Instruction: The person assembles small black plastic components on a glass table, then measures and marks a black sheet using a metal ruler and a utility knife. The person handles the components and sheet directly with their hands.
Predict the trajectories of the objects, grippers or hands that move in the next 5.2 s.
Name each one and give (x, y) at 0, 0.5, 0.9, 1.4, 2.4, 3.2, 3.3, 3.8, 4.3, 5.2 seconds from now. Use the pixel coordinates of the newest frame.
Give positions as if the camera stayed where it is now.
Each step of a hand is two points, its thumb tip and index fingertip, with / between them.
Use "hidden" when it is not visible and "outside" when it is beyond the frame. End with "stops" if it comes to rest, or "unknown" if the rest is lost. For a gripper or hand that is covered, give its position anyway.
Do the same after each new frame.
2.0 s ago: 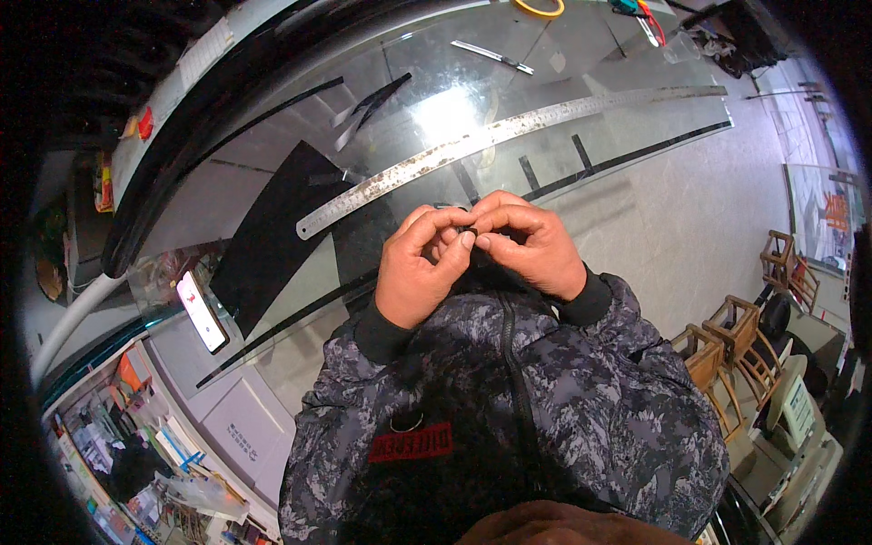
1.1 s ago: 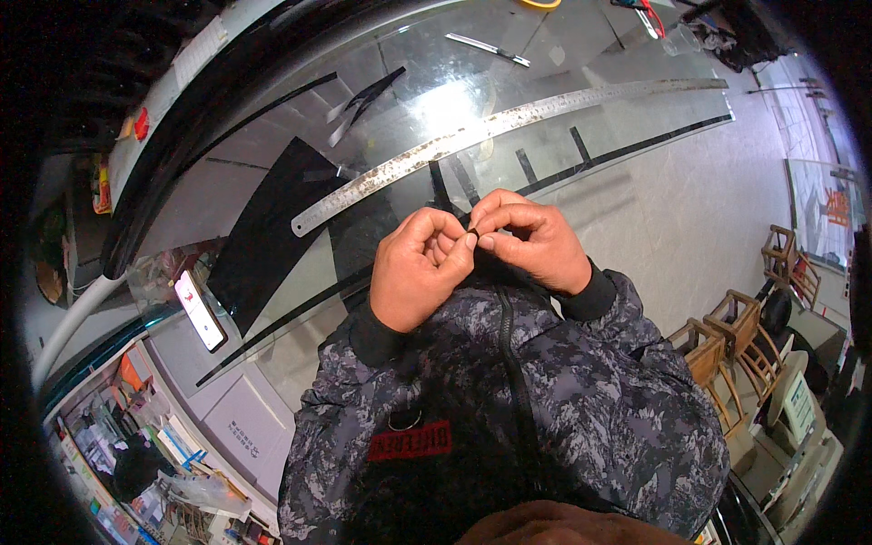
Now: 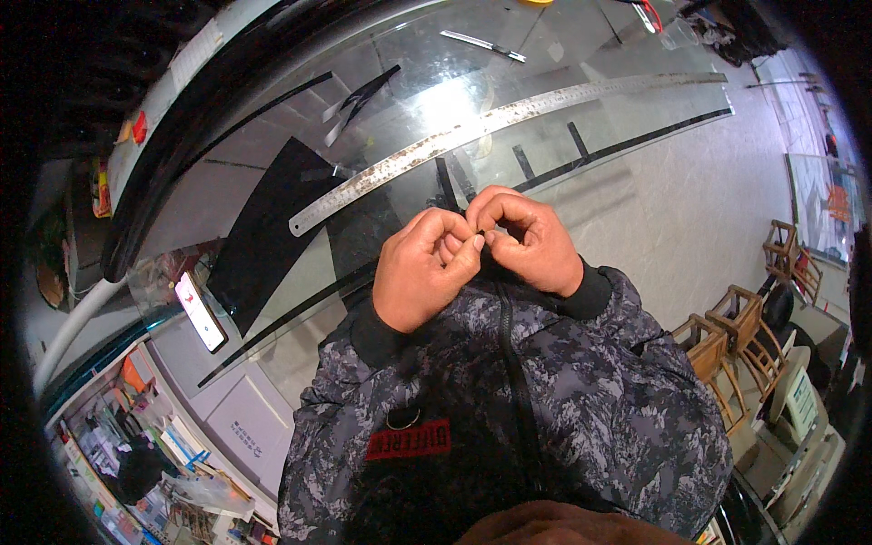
narrow black film strip: (451, 198) (451, 201) (456, 202) (462, 208) (477, 231) (468, 214) stops

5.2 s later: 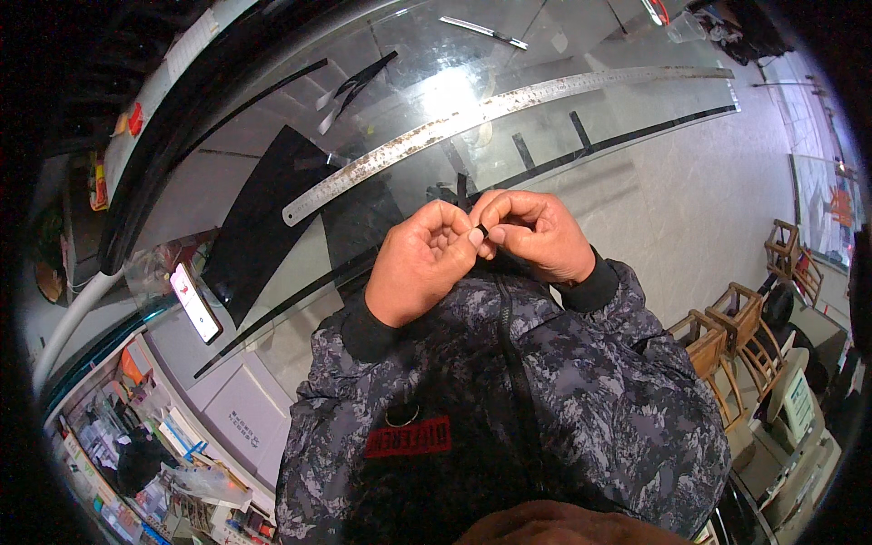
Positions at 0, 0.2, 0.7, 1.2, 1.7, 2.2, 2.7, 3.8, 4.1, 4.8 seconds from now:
narrow black film strip: (465, 203) (465, 203) (466, 202) (466, 203) (468, 202) (468, 202) (468, 203) (466, 199) (465, 201) (483, 228)

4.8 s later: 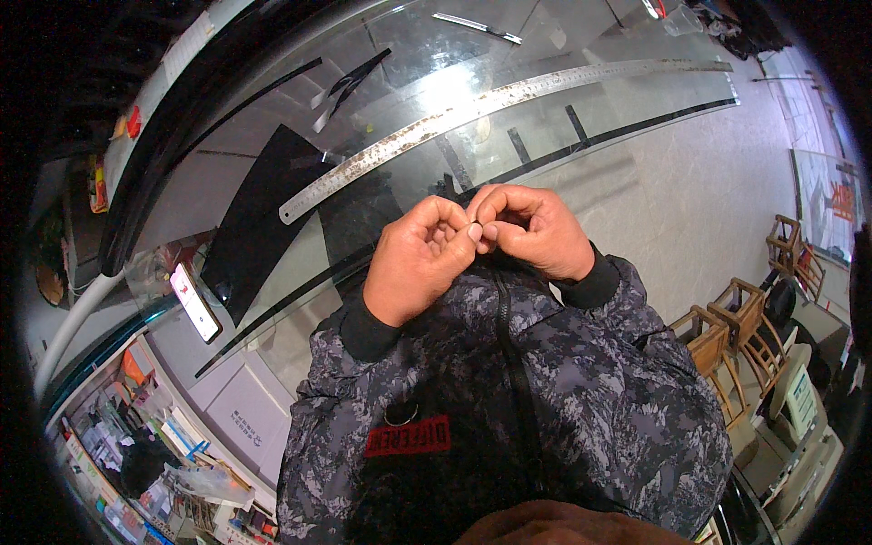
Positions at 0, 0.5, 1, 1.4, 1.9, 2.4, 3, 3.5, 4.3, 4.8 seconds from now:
narrow black film strip: (478, 223) (462, 195) (463, 198) (476, 221) (480, 225) (480, 227) (466, 205) (476, 220) (469, 206) (477, 220)

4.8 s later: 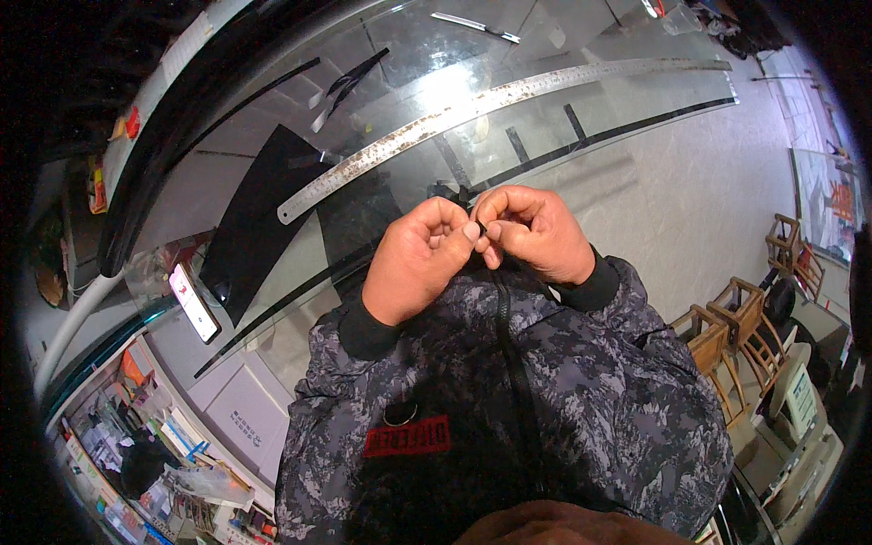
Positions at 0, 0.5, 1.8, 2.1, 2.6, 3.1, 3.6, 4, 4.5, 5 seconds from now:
narrow black film strip: (476, 219) (470, 209) (476, 223) (478, 224) (479, 227) (469, 215) (468, 210) (468, 202) (462, 193) (470, 200)

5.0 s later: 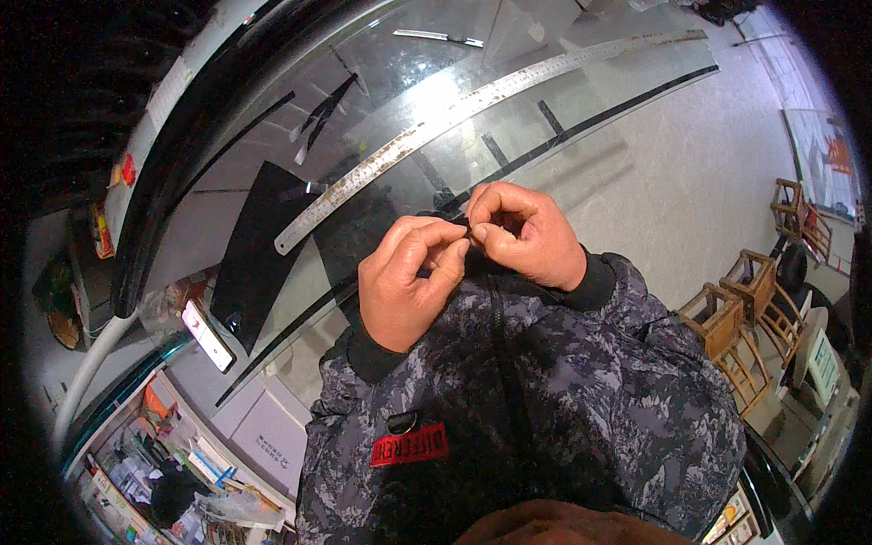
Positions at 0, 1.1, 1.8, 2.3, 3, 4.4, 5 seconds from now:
narrow black film strip: (452, 213) (442, 211) (444, 205) (442, 212) (457, 217) (464, 228) (493, 228)
clear backing strip: hidden hidden hidden hidden (443, 232) (414, 222) hidden
left hand: (458, 246)/(453, 232) (458, 238)/(447, 233) (457, 240)/(447, 232) (453, 243)/(442, 239) (436, 251)/(429, 243) (388, 218)/(387, 216) (194, 208)/(147, 215)
right hand: (476, 233)/(477, 232) (465, 240)/(473, 231) (466, 240)/(476, 232) (465, 243)/(475, 238) (480, 232)/(482, 227) (482, 239)/(481, 236) (512, 225)/(511, 228)

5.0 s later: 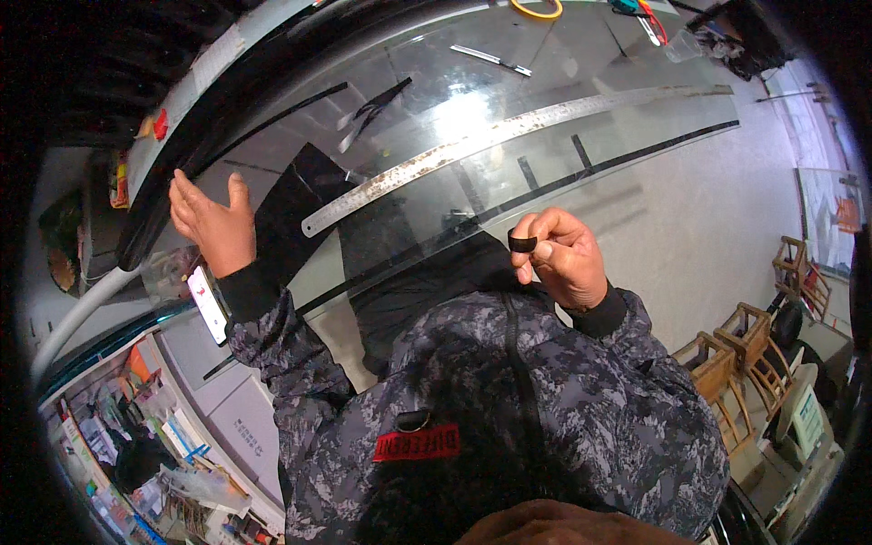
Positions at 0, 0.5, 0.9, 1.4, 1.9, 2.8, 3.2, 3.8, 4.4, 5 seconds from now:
narrow black film strip: (520, 244) (510, 257) (488, 270) (465, 287) (467, 284) (462, 283) (455, 269) (440, 221) (441, 206) (436, 195)
left hand: (228, 174)/(179, 168) (435, 274)/(441, 275) (457, 273)/(485, 265) (442, 266)/(471, 255) (412, 253)/(481, 266) (435, 277)/(446, 267) (420, 270)/(425, 255) (401, 267)/(412, 255) (406, 271)/(425, 260) (422, 242)/(435, 209)
right hand: (538, 244)/(537, 246) (536, 267)/(532, 271) (523, 300)/(521, 301) (508, 314)/(511, 317) (506, 319)/(514, 319) (504, 285)/(504, 291) (506, 273)/(505, 281) (480, 232)/(482, 234) (465, 235)/(462, 213) (466, 253)/(455, 220)

